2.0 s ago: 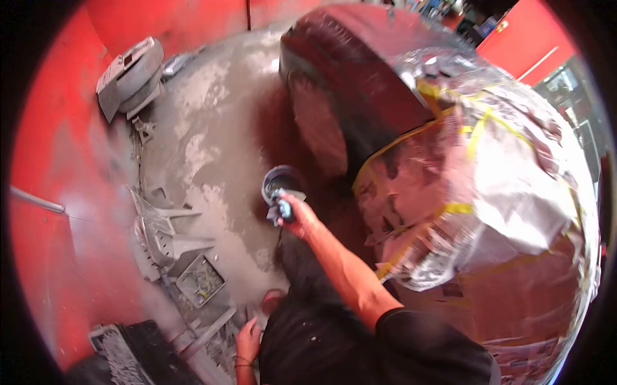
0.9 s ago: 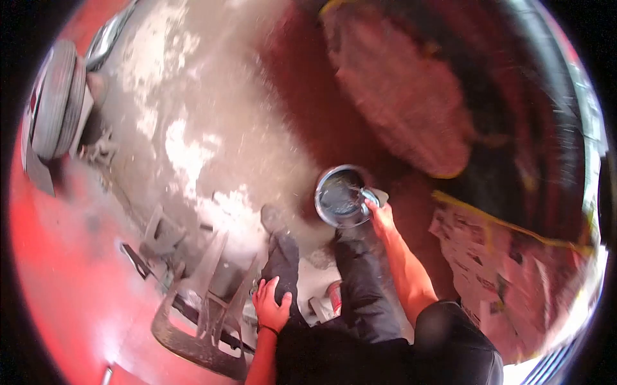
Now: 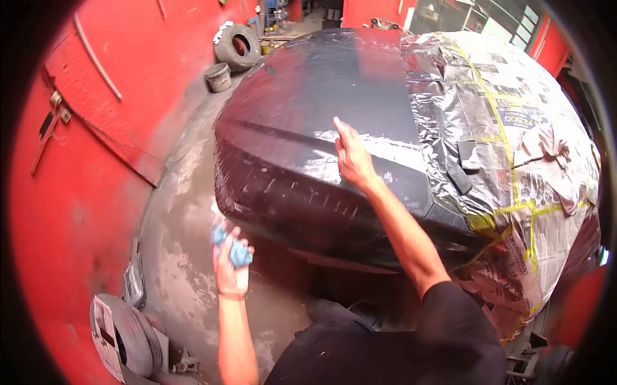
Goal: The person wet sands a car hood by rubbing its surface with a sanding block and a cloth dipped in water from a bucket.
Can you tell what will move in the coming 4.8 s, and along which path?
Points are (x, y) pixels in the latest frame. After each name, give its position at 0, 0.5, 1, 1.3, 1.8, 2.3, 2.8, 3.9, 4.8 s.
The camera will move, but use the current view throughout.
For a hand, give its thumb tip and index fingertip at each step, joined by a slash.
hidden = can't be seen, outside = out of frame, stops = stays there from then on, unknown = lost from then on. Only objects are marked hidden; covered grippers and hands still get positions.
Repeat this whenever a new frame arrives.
blue cloth: (234, 249) (252, 144) (267, 87) (272, 107) (298, 117) (322, 128) (319, 108) stops
olive-grey sanding block: hidden hidden hidden hidden (299, 103) (290, 132) hidden (264, 123) (265, 91)
left hand: (228, 238)/(225, 225) (374, 113)/(364, 115) (276, 87)/(267, 87) (278, 107)/(273, 99) (296, 94)/(314, 105) (292, 138)/(302, 124) (291, 114)/(300, 102) (255, 138)/(270, 125) (260, 99)/(272, 90)
right hand: (336, 142)/(338, 120) (334, 137)/(334, 126) (311, 125)/(310, 112) (313, 89)/(318, 85) (308, 92)/(302, 102) (317, 133)/(327, 127) (324, 93)/(331, 96) (317, 108)/(326, 102) (319, 110)/(330, 103)

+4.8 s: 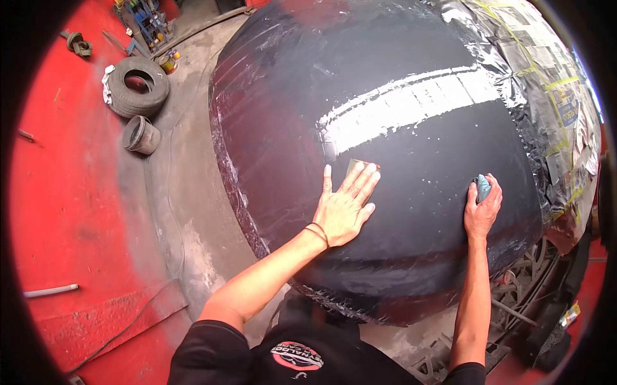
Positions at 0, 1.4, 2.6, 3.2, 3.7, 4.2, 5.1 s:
blue cloth: (482, 188) (487, 188) (434, 167) (435, 166) (439, 166) (438, 165) (433, 166)
olive-grey sanding block: (362, 174) (354, 214) hidden (259, 179) hidden hidden hidden
left hand: (371, 198)/(375, 167) (359, 237)/(367, 208) (306, 139)/(295, 117) (277, 197)/(270, 172) (249, 168)/(239, 149) (246, 156)/(237, 137) (338, 242)/(315, 225)
right hand: (475, 185)/(490, 176) (480, 181)/(489, 175) (425, 163)/(436, 151) (428, 164)/(439, 151) (432, 164)/(442, 150) (429, 162)/(441, 149) (426, 167)/(435, 150)

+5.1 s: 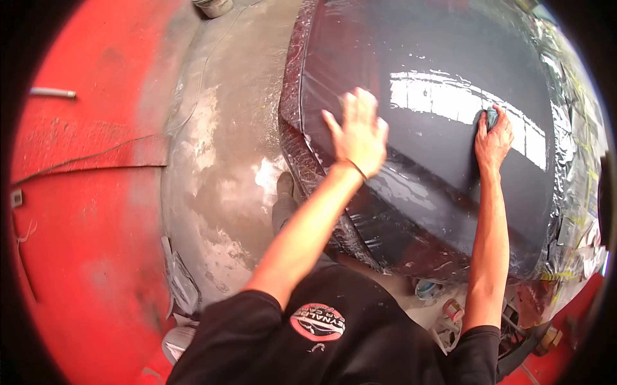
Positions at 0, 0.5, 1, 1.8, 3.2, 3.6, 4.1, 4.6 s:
blue cloth: (491, 118) (514, 165) stops
olive-grey sanding block: hidden hidden hidden (366, 168) (431, 149) (420, 142) (455, 146) (449, 132)
left hand: (381, 122)/(368, 94) (416, 172)/(403, 140) (369, 157)/(346, 133) (390, 183)/(374, 152) (445, 180)/(450, 148) (414, 175)/(433, 149) (446, 170)/(465, 153) (437, 156)/(459, 141)
right hand: (485, 113)/(497, 106) (508, 161)/(520, 155) stops

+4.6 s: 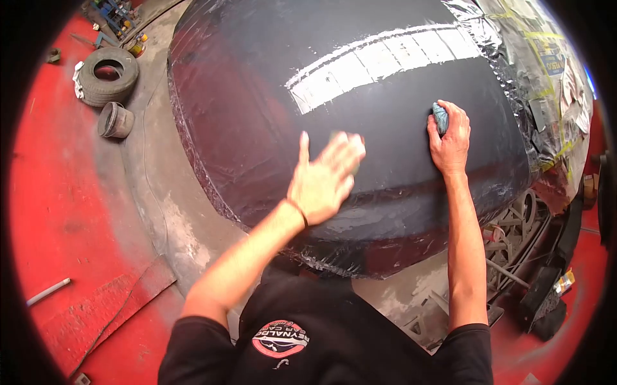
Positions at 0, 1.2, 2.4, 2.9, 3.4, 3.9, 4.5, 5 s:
blue cloth: (440, 118) (430, 102) (370, 101) (371, 153) (318, 339) (107, 241) (92, 147) (205, 21)
olive-grey sanding block: (345, 148) hidden hidden hidden (153, 317) (109, 224) (100, 135) hidden
left hand: (348, 180)/(361, 147) (366, 180)/(370, 148) (258, 59)/(250, 42) (163, 237)/(167, 226) (142, 317)/(150, 313) (101, 228)/(113, 222) (93, 133)/(103, 138) (201, 24)/(205, 28)
right hand: (433, 118)/(441, 102) (421, 99)/(427, 87) (359, 97)/(370, 84) (359, 157)/(364, 141) (333, 334)/(325, 335) (106, 257)/(110, 240) (98, 127)/(103, 124) (219, 25)/(234, 15)

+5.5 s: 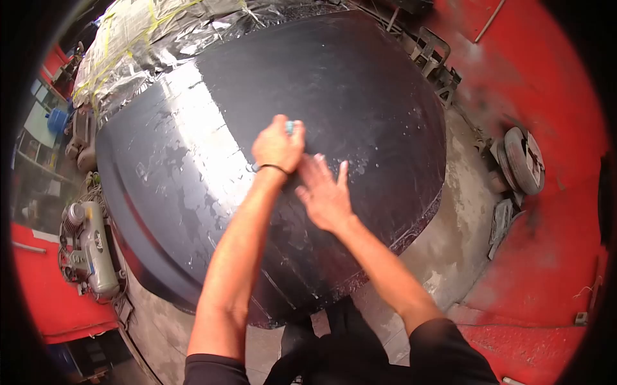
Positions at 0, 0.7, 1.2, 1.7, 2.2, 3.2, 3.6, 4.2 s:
blue cloth: (289, 128) (232, 134) (233, 135) (256, 140) stops
olive-grey sanding block: hidden hidden hidden hidden hidden (341, 225) (352, 222) (368, 217)
left hand: (299, 123)/(286, 125) (241, 135)/(220, 118) (244, 137)/(222, 120) (267, 141)/(245, 123) stops
right hand: (299, 189)/(302, 162) (307, 102)/(314, 86) (307, 123)/(314, 104) (317, 169)/(327, 146) (314, 204)/(325, 181) (322, 238)/(335, 216) (302, 231)/(315, 209) (352, 231)/(367, 213)

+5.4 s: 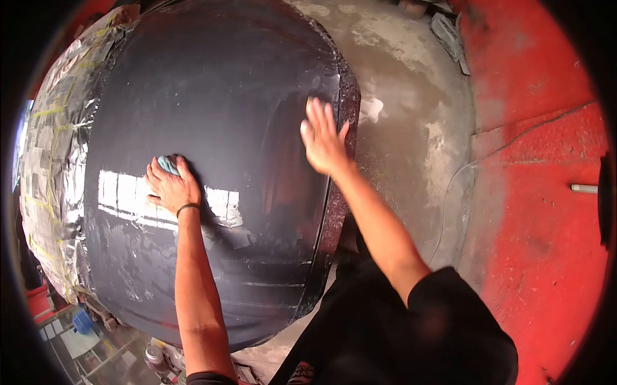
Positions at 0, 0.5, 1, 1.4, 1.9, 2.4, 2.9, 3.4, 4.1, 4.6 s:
blue cloth: (169, 166) (166, 169) (167, 171) (167, 171) (168, 169) (169, 168) (149, 244) (151, 251) (147, 217) (147, 220)
olive-grey sanding block: hidden hidden hidden hidden (296, 91) (230, 74) hidden hidden (179, 126) (238, 52)
left hand: (178, 156)/(153, 158) (179, 158)/(152, 161) (177, 163)/(152, 163) (177, 163)/(153, 162) (178, 163)/(153, 161) (178, 162)/(153, 161) (152, 237)/(137, 246) (155, 245)/(138, 256) (151, 209)/(134, 217) (152, 212)/(135, 218)
right hand: (303, 126)/(310, 103) (315, 111)/(323, 91) (316, 80)/(321, 63) (319, 86)/(320, 65) (299, 115)/(288, 93) (240, 92)/(229, 79) (189, 101)/(183, 90) (154, 166)/(142, 157) (191, 145)/(177, 131) (244, 66)/(229, 53)

